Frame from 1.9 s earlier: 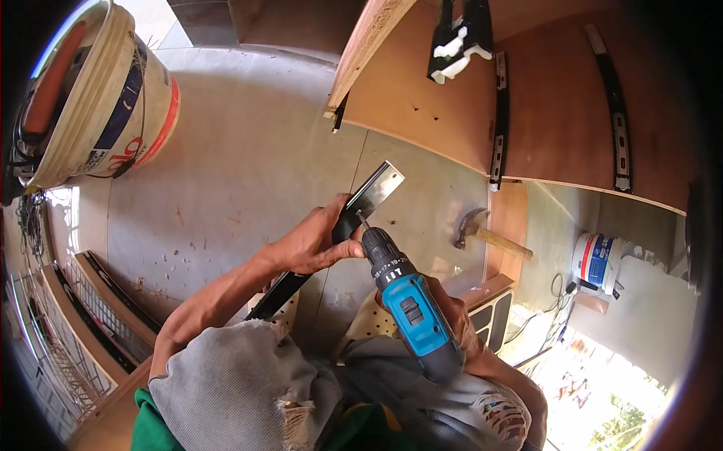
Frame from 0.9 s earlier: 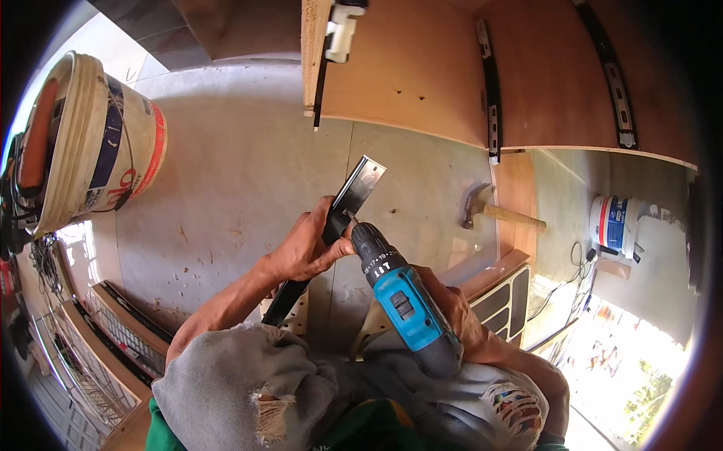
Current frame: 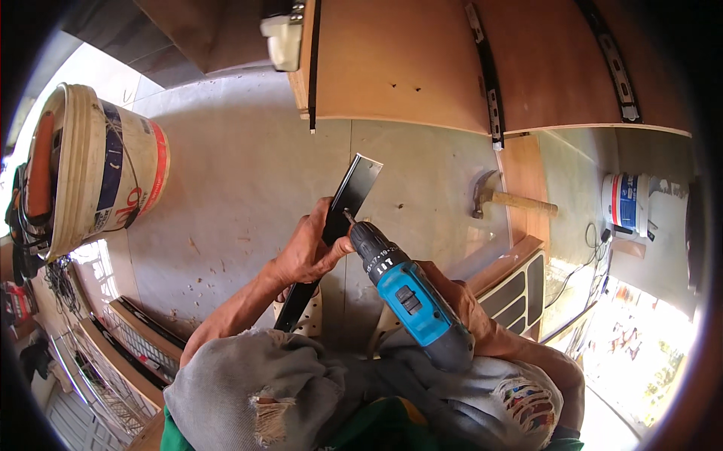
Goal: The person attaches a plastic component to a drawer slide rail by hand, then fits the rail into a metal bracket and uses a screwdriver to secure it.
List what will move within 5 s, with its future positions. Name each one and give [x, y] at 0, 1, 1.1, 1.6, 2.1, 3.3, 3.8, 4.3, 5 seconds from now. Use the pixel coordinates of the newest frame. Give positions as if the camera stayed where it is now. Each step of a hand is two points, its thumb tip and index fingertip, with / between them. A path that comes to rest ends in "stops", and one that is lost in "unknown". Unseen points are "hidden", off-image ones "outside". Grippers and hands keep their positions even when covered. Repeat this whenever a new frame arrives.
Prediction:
black drawer slide rail with white plastic end: [331, 235] [325, 233] [319, 235] [312, 239] [319, 236] [383, 311] [382, 309] [382, 309] [395, 333]
blue and black cordless drill: [415, 300] [405, 297] [419, 294] [431, 228] [434, 219] [421, 246] stops
left hand: [360, 248]/[345, 211] [345, 229]/[343, 210] [335, 218]/[339, 211] [325, 211]/[332, 216] [329, 209]/[337, 221] [399, 302]/[407, 302] [393, 306]/[425, 247] [399, 306]/[429, 257] [405, 322]/[416, 318]
right hand: [408, 320]/[407, 271] [407, 308]/[408, 256] [416, 305]/[421, 252] [440, 237]/[441, 198] [437, 235]/[445, 196] [508, 290]/[453, 225] [505, 295]/[435, 239] [492, 280]/[443, 249] [479, 368]/[481, 282]

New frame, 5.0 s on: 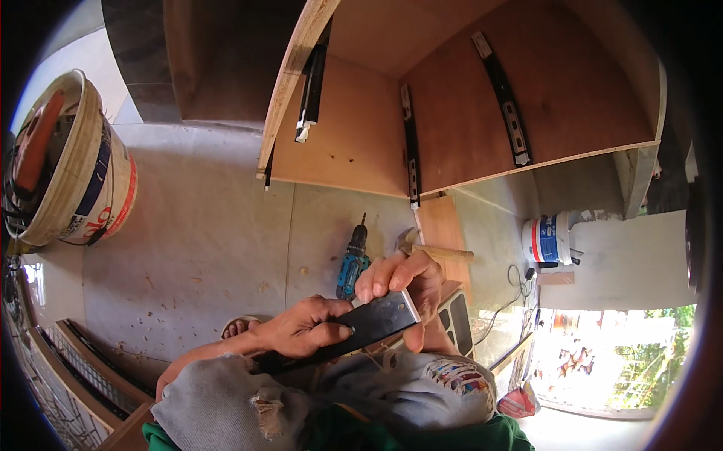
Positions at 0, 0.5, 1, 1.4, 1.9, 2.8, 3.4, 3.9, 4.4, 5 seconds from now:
black drawer slide rail with white plastic end: [337, 335] [340, 339] [327, 325] [311, 287] [300, 288] [305, 290] stops
left hand: [343, 330]/[352, 330] [342, 336]/[353, 335] [337, 319]/[351, 320] [333, 298]/[331, 276] [327, 275]/[341, 254] [327, 281]/[340, 267] [329, 279]/[341, 265] [331, 274]/[341, 267] [330, 279]/[342, 269] [330, 281]/[341, 269]
right hand: [409, 349]/[396, 282] [380, 346]/[397, 300] [366, 320]/[386, 280] [362, 232]/[384, 237] [366, 186]/[380, 209] [394, 186]/[374, 220] [401, 191]/[374, 222] [390, 210]/[376, 212] [370, 236]/[370, 221] [367, 235]/[373, 218]

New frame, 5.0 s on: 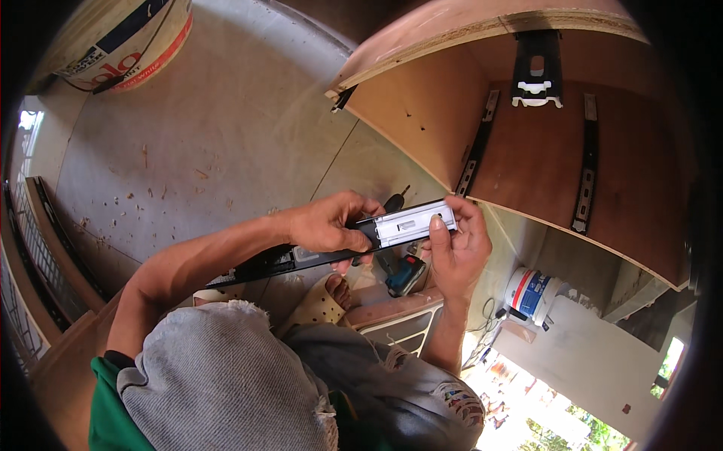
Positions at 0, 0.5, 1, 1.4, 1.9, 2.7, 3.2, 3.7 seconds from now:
left hand: [371, 246]/[385, 237] [373, 239]/[383, 236] [374, 250]/[380, 240] [370, 251]/[375, 238] [378, 235]/[368, 244] [374, 240]/[365, 244] [372, 236]/[367, 234] [368, 233]/[359, 233]
right hand: [436, 218]/[445, 204] [436, 221]/[448, 210] [441, 221]/[448, 215] [428, 223]/[433, 214] [403, 231]/[408, 220] [390, 236]/[400, 226] [375, 230]/[392, 216] [365, 230]/[384, 215]

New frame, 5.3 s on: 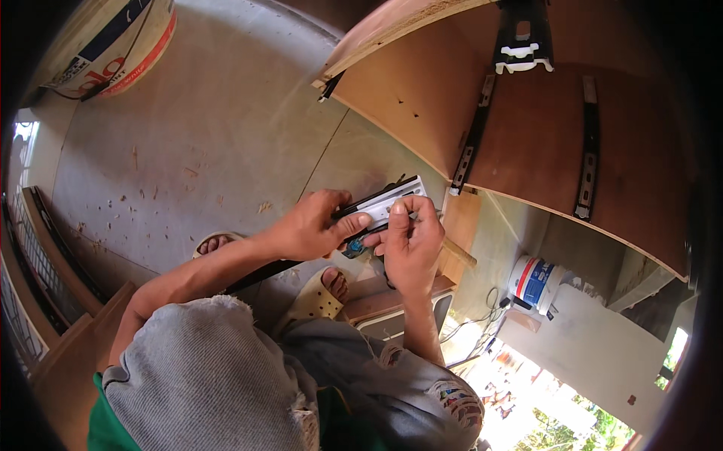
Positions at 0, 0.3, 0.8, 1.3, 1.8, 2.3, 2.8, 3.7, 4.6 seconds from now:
black drawer slide rail with white plastic end: [325, 237] [322, 240] [323, 244] [327, 245] [334, 248] [339, 249] [340, 251] [337, 250] [326, 248]
left hand: [369, 218]/[347, 226] [365, 217]/[357, 236] [365, 221]/[356, 241] [365, 219]/[350, 236] [364, 223]/[339, 239] [364, 229]/[338, 241] [365, 236]/[339, 249] [357, 235]/[335, 242] [354, 226]/[331, 240]
right hand: [396, 203]/[396, 210] [398, 200]/[399, 211] [395, 201]/[398, 213] [393, 198]/[396, 210] [397, 201]/[401, 214] [394, 228]/[405, 221] [400, 224]/[403, 230] [396, 211]/[398, 225] [425, 218]/[420, 209]

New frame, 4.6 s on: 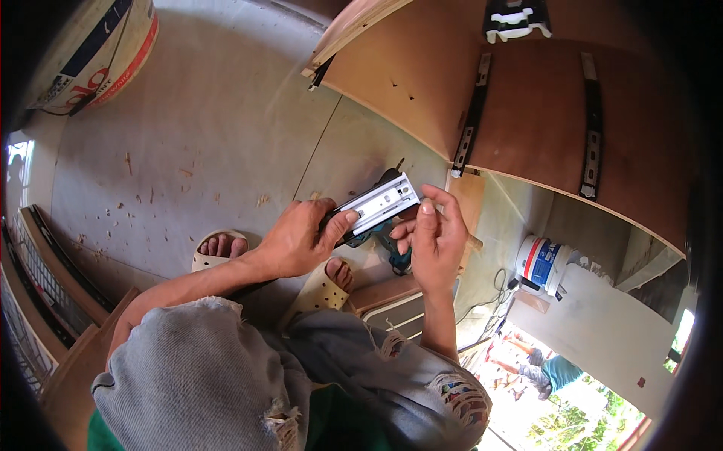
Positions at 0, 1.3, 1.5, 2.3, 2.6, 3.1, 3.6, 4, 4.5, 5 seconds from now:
left hand: [353, 214]/[330, 231] [363, 231]/[331, 236] [364, 231]/[334, 235] [355, 261]/[338, 231] [355, 259]/[344, 231] [363, 254]/[352, 239] [372, 240]/[352, 234] [372, 208]/[345, 237] [368, 208]/[339, 233] [342, 216]/[333, 230]
right hand: [425, 203]/[420, 194] [400, 203]/[401, 213] [399, 206]/[397, 209] [405, 207]/[402, 198] [407, 198]/[390, 214] [411, 187]/[401, 196] [423, 180]/[404, 191] [422, 181]/[406, 195] [416, 190]/[415, 178] [398, 194]/[400, 184]

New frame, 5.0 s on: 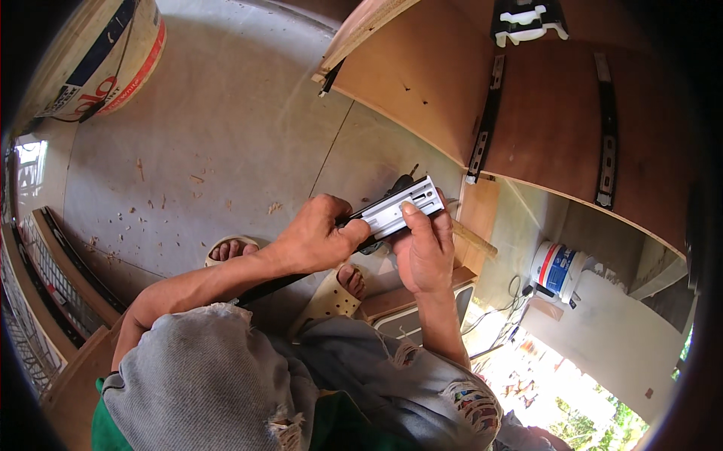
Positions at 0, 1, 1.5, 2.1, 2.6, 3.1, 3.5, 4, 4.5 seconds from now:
black drawer slide rail with white plastic end: [339, 239] [340, 251] [342, 252] [344, 255] [344, 258] [341, 252] [343, 256] [339, 250] [334, 244]
left hand: [353, 225]/[344, 238] [345, 243]/[351, 242] [346, 243]/[357, 242] [343, 251]/[351, 250] [338, 256]/[340, 256] [337, 252]/[343, 247] [337, 253]/[341, 246] [335, 249]/[338, 243] [332, 244]/[332, 240]
right hand: [410, 202]/[412, 192] [424, 208]/[416, 203] [426, 211]/[415, 213] [425, 216]/[416, 222] [425, 220]/[419, 232] [405, 241]/[400, 229] [400, 250]/[400, 229] [379, 241]/[372, 248] [372, 230]/[373, 239]

